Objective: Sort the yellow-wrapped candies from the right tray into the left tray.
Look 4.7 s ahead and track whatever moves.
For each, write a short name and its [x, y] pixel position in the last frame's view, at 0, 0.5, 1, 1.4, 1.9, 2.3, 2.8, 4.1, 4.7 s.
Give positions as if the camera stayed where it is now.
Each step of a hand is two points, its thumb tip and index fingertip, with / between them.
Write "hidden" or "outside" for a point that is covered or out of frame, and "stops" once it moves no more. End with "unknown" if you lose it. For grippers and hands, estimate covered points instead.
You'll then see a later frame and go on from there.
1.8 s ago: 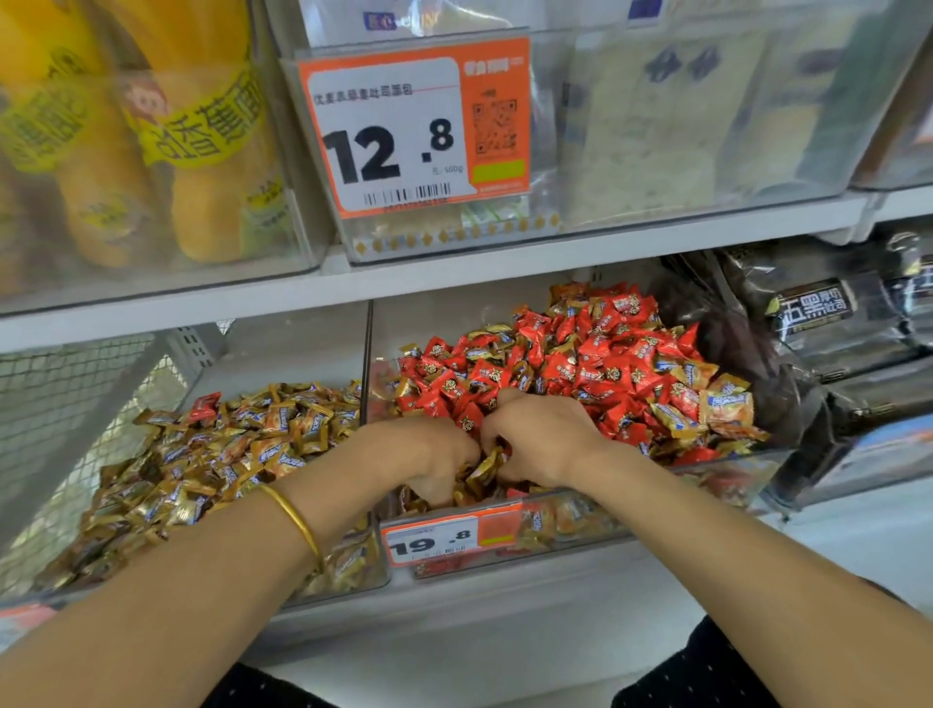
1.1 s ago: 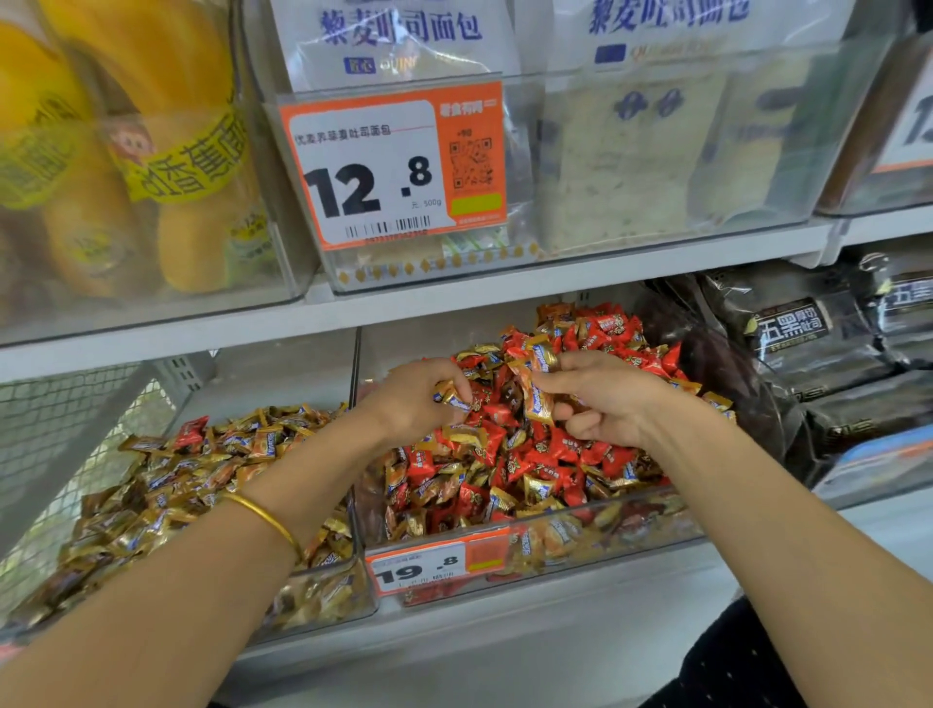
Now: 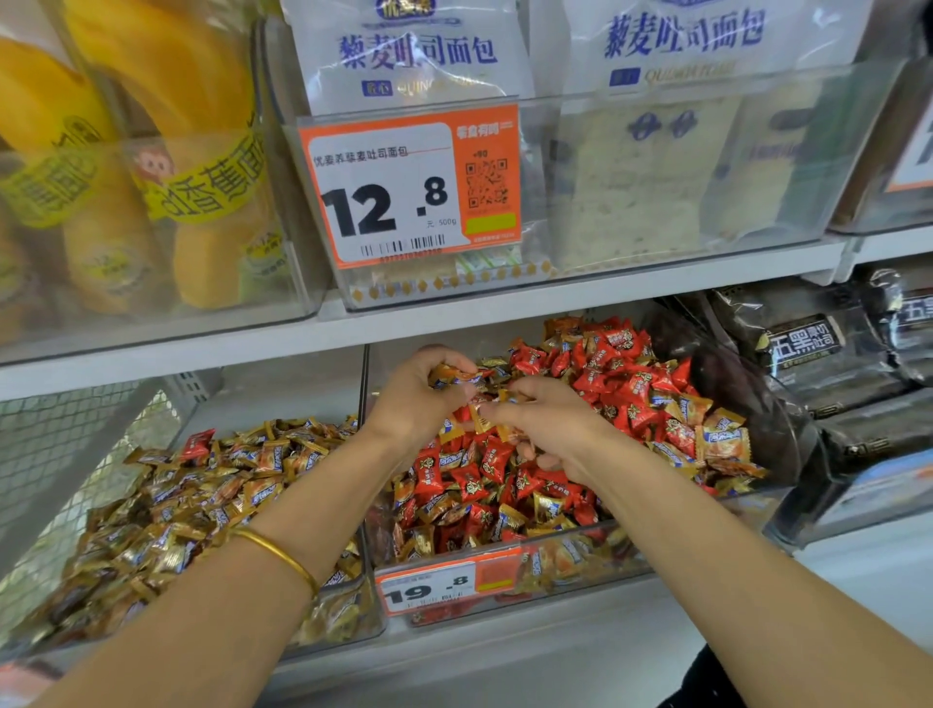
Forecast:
bunch of yellow-wrapped candies: [450, 378] [436, 393] [325, 411] [217, 470] hidden hidden hidden hidden hidden
bunch of yellow-wrapped candies: [503, 413] [533, 397] [442, 409] [269, 473] hidden hidden hidden hidden hidden
left hand: [474, 386]/[478, 372] [449, 370]/[456, 356] [323, 371]/[338, 364] [154, 375]/[235, 374] [378, 418]/[392, 380] [377, 418]/[390, 375] [375, 418]/[393, 378] [441, 433]/[427, 405] [440, 395]/[442, 385]
right hand: [478, 404]/[493, 387] [512, 394]/[519, 378] [410, 409]/[406, 403] [244, 424]/[270, 377] [407, 464]/[397, 442] [433, 464]/[419, 434] [402, 513]/[390, 485] [532, 373]/[528, 342] [530, 353]/[506, 346]

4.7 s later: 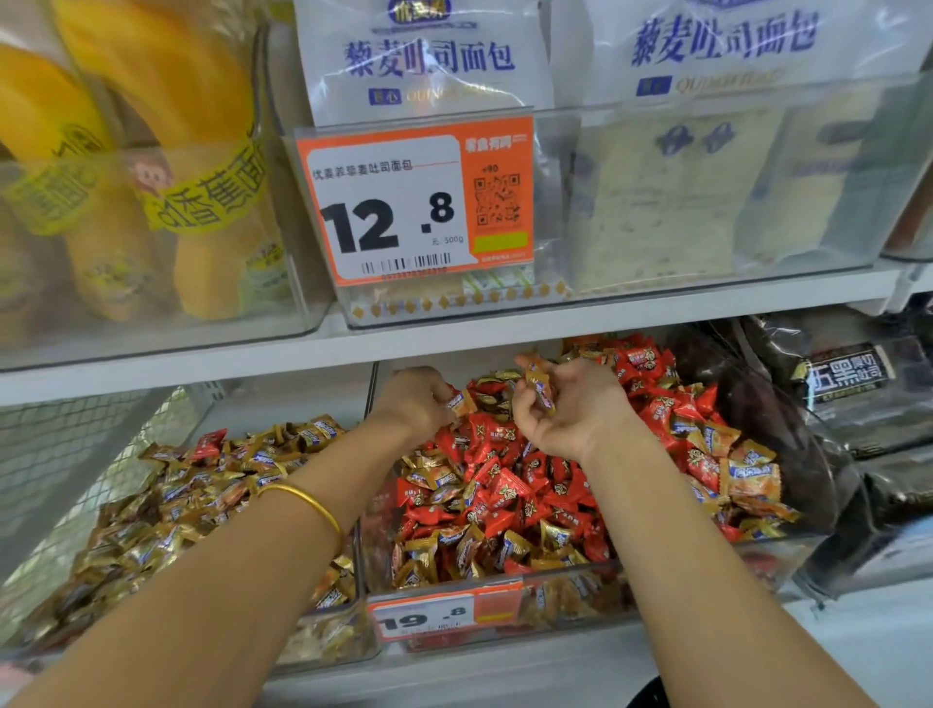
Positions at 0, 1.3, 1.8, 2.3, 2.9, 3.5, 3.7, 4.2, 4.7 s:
bunch of yellow-wrapped candies: [458, 403] [433, 395] [325, 418] [322, 424] [320, 423] [279, 451] [219, 476] hidden hidden
bunch of yellow-wrapped candies: [538, 385] hidden [442, 469] [424, 472] [440, 420] [339, 421] [279, 467] hidden hidden
left hand: [449, 409]/[452, 398] [447, 376]/[436, 373] [329, 406]/[321, 392] [332, 409]/[320, 399] [327, 409]/[318, 400] [274, 408]/[299, 417] [140, 391]/[232, 399] [272, 426]/[287, 396] [253, 405]/[268, 370]
right hand: [544, 370]/[518, 363] [439, 488]/[425, 451] [441, 503]/[405, 435] [415, 499]/[403, 438] [413, 417]/[419, 398] [296, 410]/[319, 402] [209, 433]/[258, 402] [393, 412]/[370, 394] [409, 410]/[381, 397]

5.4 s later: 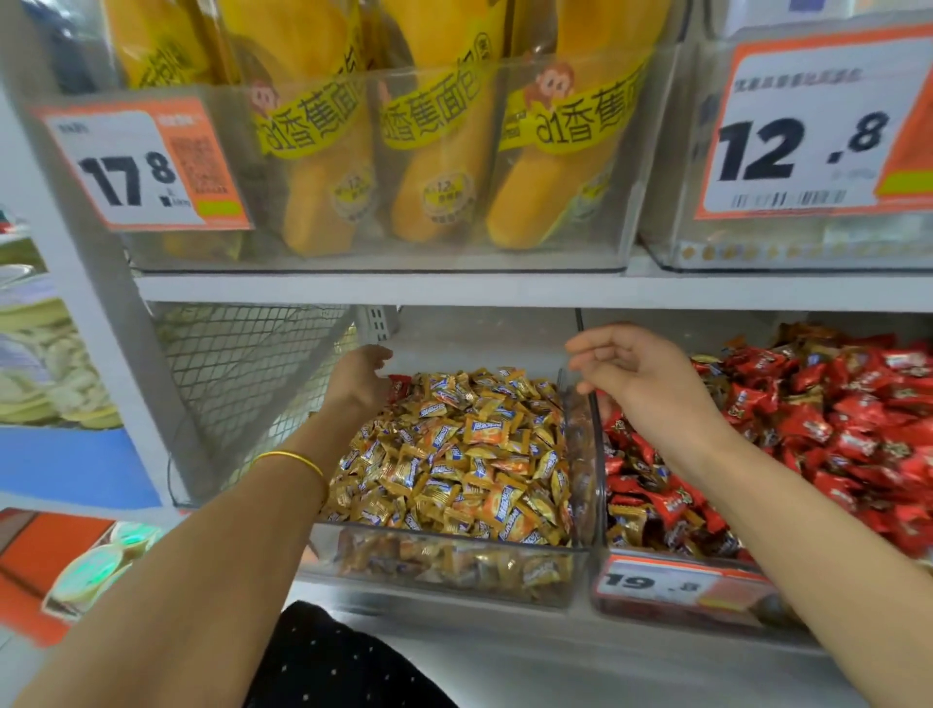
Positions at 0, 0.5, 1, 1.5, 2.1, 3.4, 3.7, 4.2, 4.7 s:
red-wrapped candy: [398, 387] [426, 360] hidden hidden hidden hidden hidden hidden hidden
bunch of yellow-wrapped candies: hidden hidden hidden hidden hidden [667, 388] [782, 387] [758, 445] [883, 417]
left hand: [377, 378]/[386, 353] [420, 347]/[426, 344] [626, 375]/[636, 350] [607, 368]/[623, 336] [607, 367]/[626, 345] [606, 369]/[626, 350] [677, 371]/[698, 350] [694, 424]/[683, 418] [699, 387]/[690, 375]
right hand: [583, 362]/[565, 346] [555, 383]/[547, 353] [701, 420]/[686, 409] [616, 376]/[616, 340] [696, 388]/[662, 404] [656, 399]/[661, 389] [756, 359]/[749, 373] [731, 449]/[732, 441] [835, 370]/[825, 388]

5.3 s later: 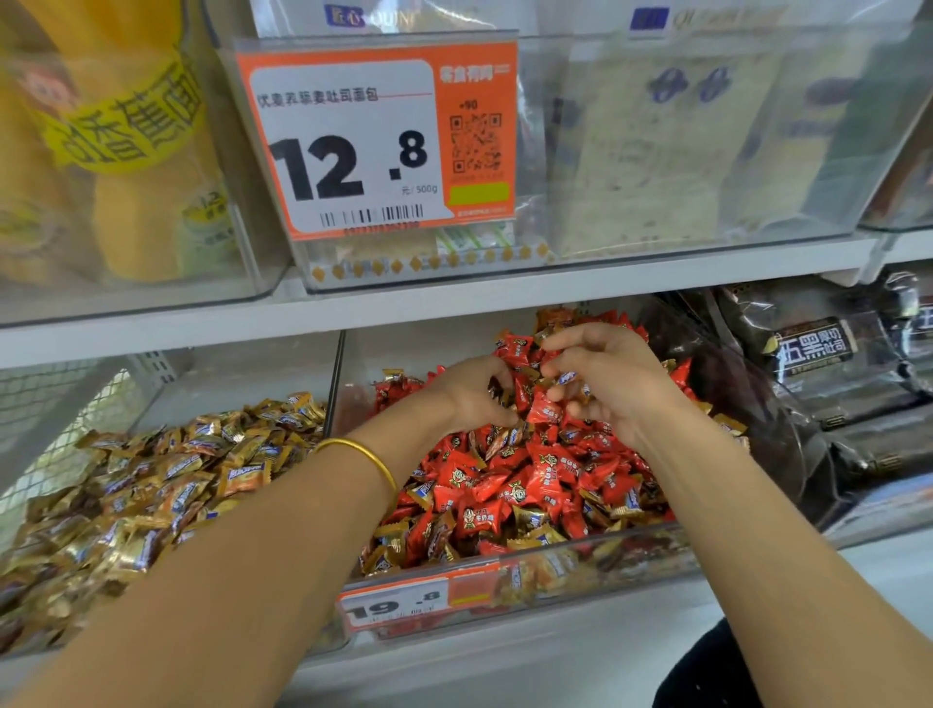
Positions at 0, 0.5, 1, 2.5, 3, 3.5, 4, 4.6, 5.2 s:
bunch of yellow-wrapped candies: [499, 391] [471, 366] [437, 405] [381, 371] [221, 420] [152, 508] hidden hidden hidden
bunch of yellow-wrapped candies: [573, 385] [575, 404] [552, 422] [506, 426] [294, 407] [236, 473] hidden hidden hidden
left hand: [517, 416]/[514, 389] [470, 363]/[469, 357] [439, 405]/[440, 403] [390, 368]/[382, 354] [227, 423]/[219, 408] [116, 498]/[141, 383] [329, 435]/[357, 393] [348, 427]/[384, 392] [358, 419]/[393, 389]
right hand: [555, 360]/[541, 345] [543, 385]/[523, 359] [518, 445]/[498, 448] [473, 422]/[467, 404] [249, 399]/[249, 380] [224, 404]/[251, 364] [389, 496]/[364, 467] [446, 415]/[422, 410] [448, 428]/[443, 423]

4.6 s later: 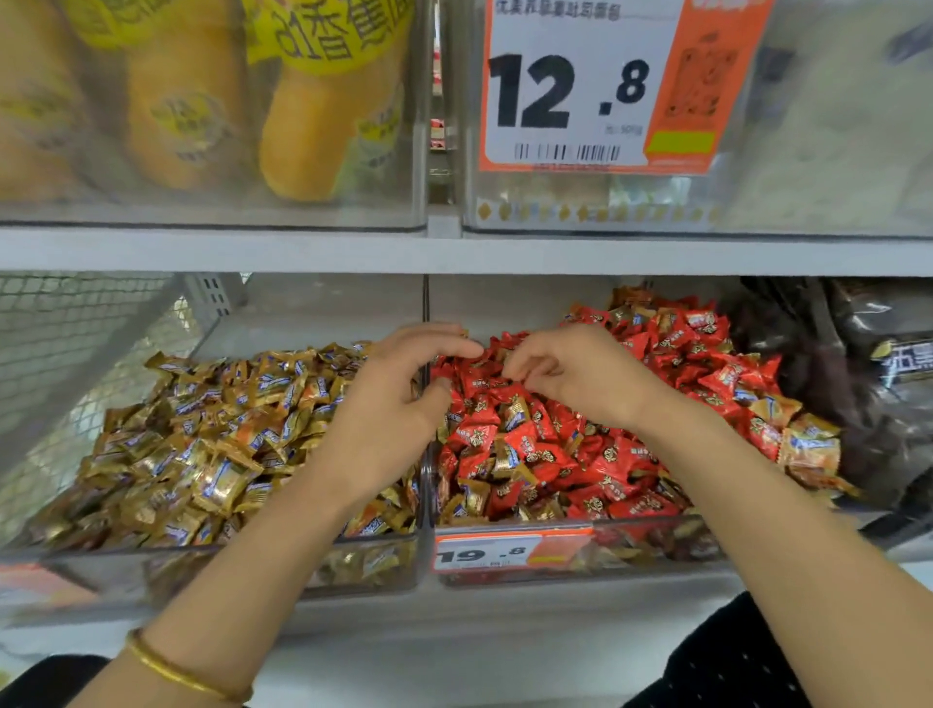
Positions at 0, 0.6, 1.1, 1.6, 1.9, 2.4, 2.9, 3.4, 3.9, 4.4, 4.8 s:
bunch of yellow-wrapped candies: hidden [546, 375] [797, 363] [787, 403] [767, 423] [785, 403] [791, 389] [788, 380] [798, 379] [750, 396] [682, 388]
bunch of yellow-wrapped candies: hidden hidden hidden hidden hidden hidden hidden [608, 399] [617, 408] [627, 389] [611, 385]
left hand: [444, 377]/[489, 347] [456, 371]/[495, 346] [683, 362]/[694, 324] [705, 401]/[721, 362] [663, 398]/[669, 366] [656, 406]/[693, 384] [698, 443]/[709, 416] [606, 403]/[651, 375] [626, 426]/[632, 409] [637, 395]/[631, 378] [615, 385]/[595, 360]
right hand: [527, 380]/[502, 372] [526, 393]/[520, 388] [765, 330]/[779, 331] [763, 411]/[749, 369] [756, 445]/[744, 384] [768, 406]/[766, 372] [758, 382]/[763, 377] [761, 351]/[757, 349] [809, 312]/[762, 348] [742, 401]/[725, 387] [672, 402]/[649, 368]

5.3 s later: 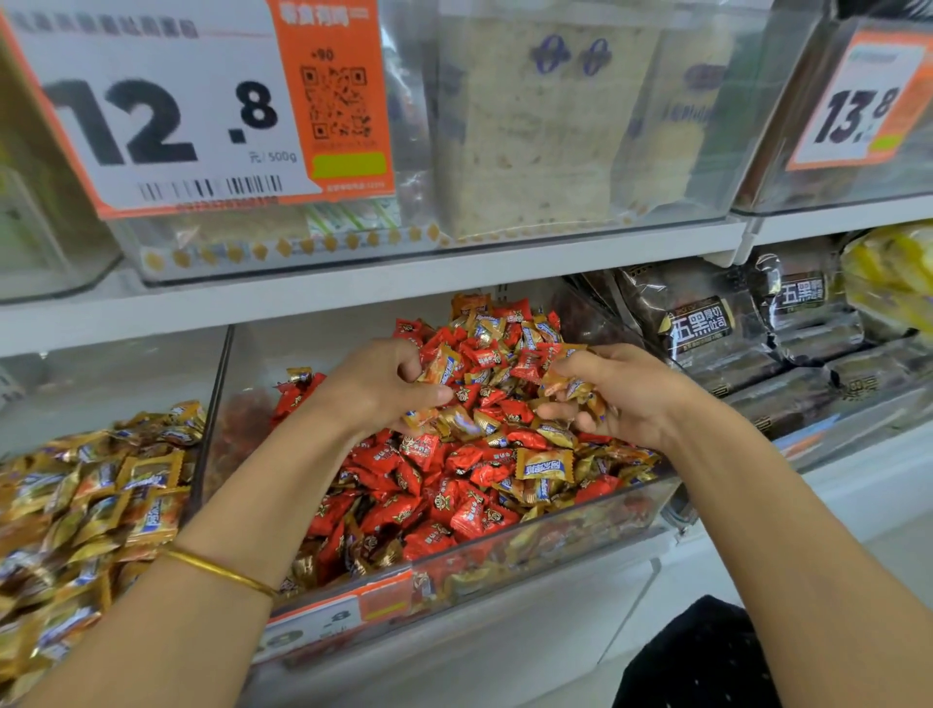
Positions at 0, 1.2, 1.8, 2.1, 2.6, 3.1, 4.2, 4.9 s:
bunch of yellow-wrapped candies: [574, 388] [551, 441] [529, 448] [519, 432] [477, 408] [29, 464] hidden hidden
bunch of yellow-wrapped candies: [434, 388] [462, 389] [452, 390] [445, 403] [359, 407] outside hidden hidden
left hand: [449, 384]/[408, 382] [463, 393]/[440, 391] [457, 391]/[423, 385] [442, 395]/[406, 389] [371, 399]/[308, 398] outside [400, 440]/[407, 445] [439, 439]/[483, 397]
right hand: [547, 371]/[550, 373] [527, 460]/[504, 448] [505, 466]/[502, 426] [518, 441]/[501, 408] [433, 396]/[424, 389] outside [491, 446]/[492, 445] [534, 380]/[513, 386]

